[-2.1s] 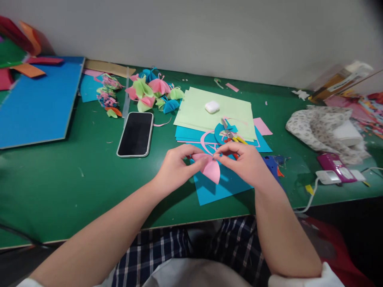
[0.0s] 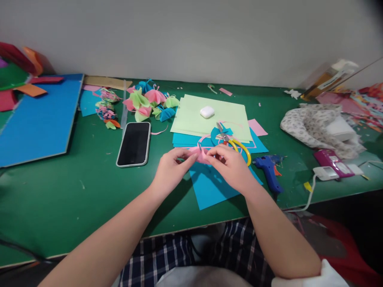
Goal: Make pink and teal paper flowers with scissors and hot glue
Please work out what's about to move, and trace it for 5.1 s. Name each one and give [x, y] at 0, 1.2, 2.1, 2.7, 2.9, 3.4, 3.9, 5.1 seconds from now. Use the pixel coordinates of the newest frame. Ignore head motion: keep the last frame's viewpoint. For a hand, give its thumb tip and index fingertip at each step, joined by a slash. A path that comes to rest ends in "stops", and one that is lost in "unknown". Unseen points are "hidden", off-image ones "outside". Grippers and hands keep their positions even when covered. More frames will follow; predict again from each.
pink and teal paper flower: [200, 154] [196, 151] [207, 167] [208, 169] [209, 171] [205, 164] [198, 155] [201, 160]
left hand: [198, 155]/[196, 157] [190, 151]/[191, 148] [203, 165]/[204, 164] [204, 169]/[208, 164] [204, 170]/[208, 164] [199, 160]/[201, 158] [193, 156]/[196, 152] [196, 161]/[200, 156]
right hand: [206, 156]/[207, 162] [209, 171]/[209, 174] [215, 161]/[215, 166] [216, 163]/[217, 166] [208, 169]/[212, 169] [223, 153]/[221, 153] [201, 162]/[193, 157] [203, 160]/[200, 153]

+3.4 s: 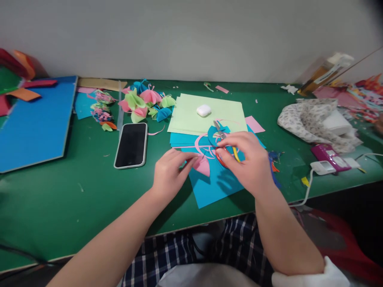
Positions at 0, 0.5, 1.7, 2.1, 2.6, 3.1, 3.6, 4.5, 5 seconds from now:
pink and teal paper flower: [202, 163] [194, 154] [197, 160] [197, 161] [200, 156] stops
left hand: [196, 159]/[198, 158] [190, 156]/[192, 152] [192, 160]/[196, 155] [193, 160]/[196, 155] [191, 159]/[193, 153] [194, 161]/[199, 154] [195, 163]/[200, 156] [194, 161]/[191, 144] [194, 160]/[191, 144]
right hand: [219, 152]/[217, 152] [198, 162]/[190, 157] [199, 159]/[196, 153] [201, 159]/[196, 157] [206, 150]/[205, 150] [206, 152]/[205, 152] stops

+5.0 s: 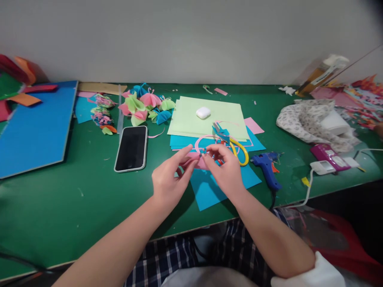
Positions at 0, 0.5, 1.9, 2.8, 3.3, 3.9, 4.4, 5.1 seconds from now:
pink and teal paper flower: [200, 160] [201, 161] [195, 154] [199, 159] [199, 161] [199, 160] [195, 157] [192, 157]
left hand: [194, 162]/[191, 146] [195, 162]/[192, 146] [191, 156]/[183, 142] [194, 159]/[195, 158] [196, 161]/[196, 160] [196, 161]/[197, 158] [191, 156]/[190, 154] [195, 159]/[191, 147]

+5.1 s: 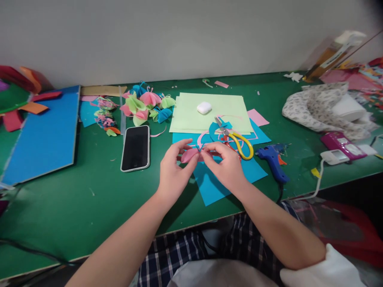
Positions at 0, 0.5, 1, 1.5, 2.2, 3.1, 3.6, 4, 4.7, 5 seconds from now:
left hand: [197, 155]/[193, 143] [194, 156]/[195, 155] [193, 157]/[194, 156] [194, 156]/[195, 155] [196, 158]/[197, 158] [195, 157]/[196, 157] [197, 159]/[199, 155] [195, 159]/[198, 154] [197, 158]/[197, 155] [199, 160]/[199, 149]

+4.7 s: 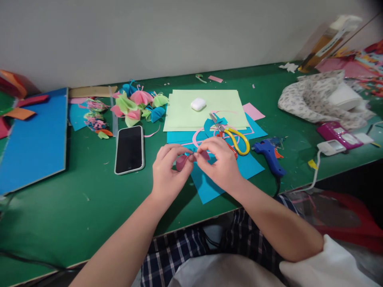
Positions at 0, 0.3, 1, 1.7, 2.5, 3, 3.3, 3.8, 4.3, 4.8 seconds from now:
pink and teal paper flower: [188, 159] [189, 158] [193, 154] [192, 153] [194, 150] [202, 141] [195, 145] [196, 143] [198, 142] [193, 148]
left hand: [190, 157]/[191, 154] [193, 158]/[192, 147] [195, 165]/[202, 164] [190, 157]/[196, 153] [194, 167]/[197, 168] [161, 142]/[154, 133] [187, 154]/[187, 146] [159, 145]/[161, 136] [172, 145]/[175, 136] [187, 157]/[190, 152]
right hand: [199, 153]/[198, 156] [200, 151]/[199, 154] [200, 151]/[199, 154] [201, 148]/[200, 153] [203, 146]/[203, 150] [213, 138]/[212, 142] [205, 143]/[205, 146] [207, 146]/[206, 147] [211, 141]/[209, 142] [199, 154]/[197, 153]

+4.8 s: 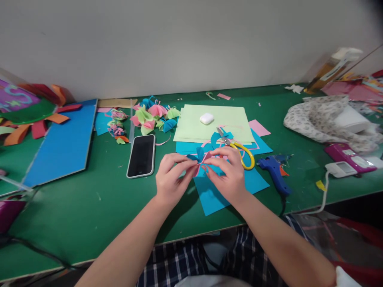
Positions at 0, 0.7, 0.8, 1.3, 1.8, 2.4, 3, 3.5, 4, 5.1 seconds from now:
pink and teal paper flower: [200, 159] [203, 164] [204, 164] [204, 166] [204, 168] [200, 170] [200, 169] [205, 158] [202, 159] [200, 161]
right hand: [206, 165]/[205, 164] [208, 168]/[206, 166] [208, 168]/[205, 166] [207, 168]/[206, 167] [208, 168]/[206, 168] [206, 163]/[205, 166] [207, 163]/[206, 166] [213, 161]/[210, 161] [209, 163]/[204, 158] [209, 164]/[206, 156]

